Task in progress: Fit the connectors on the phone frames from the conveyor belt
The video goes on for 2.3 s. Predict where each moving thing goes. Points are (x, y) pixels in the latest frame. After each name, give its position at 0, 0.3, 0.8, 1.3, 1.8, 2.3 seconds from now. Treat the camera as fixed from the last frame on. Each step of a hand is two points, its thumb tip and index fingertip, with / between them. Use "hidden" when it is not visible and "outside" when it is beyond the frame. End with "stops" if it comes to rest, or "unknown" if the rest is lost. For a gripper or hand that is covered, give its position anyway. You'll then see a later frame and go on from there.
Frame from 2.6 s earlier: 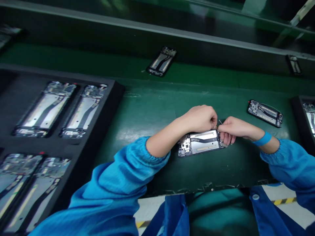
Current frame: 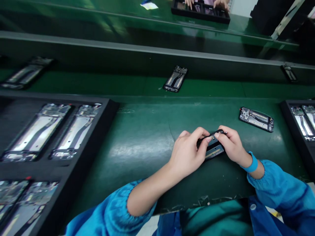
phone frame with black flex cable: (208, 148) (208, 148) (220, 95) (225, 75) stops
phone frame with black flex cable: (176, 79) (176, 79) (176, 79) (187, 79) (204, 147) (196, 165)
thin metal pick tool: hidden hidden hidden (228, 101) (218, 112) hidden
left hand: (209, 138)/(209, 139) (209, 139)/(209, 139) (186, 95)/(172, 82) (187, 93)/(166, 69) (203, 141)/(206, 127) (210, 143)/(212, 141)
right hand: (215, 134)/(222, 142) (215, 134)/(221, 143) (227, 99)/(231, 107) (221, 99)/(218, 99) (211, 112)/(208, 118) (213, 154)/(224, 156)

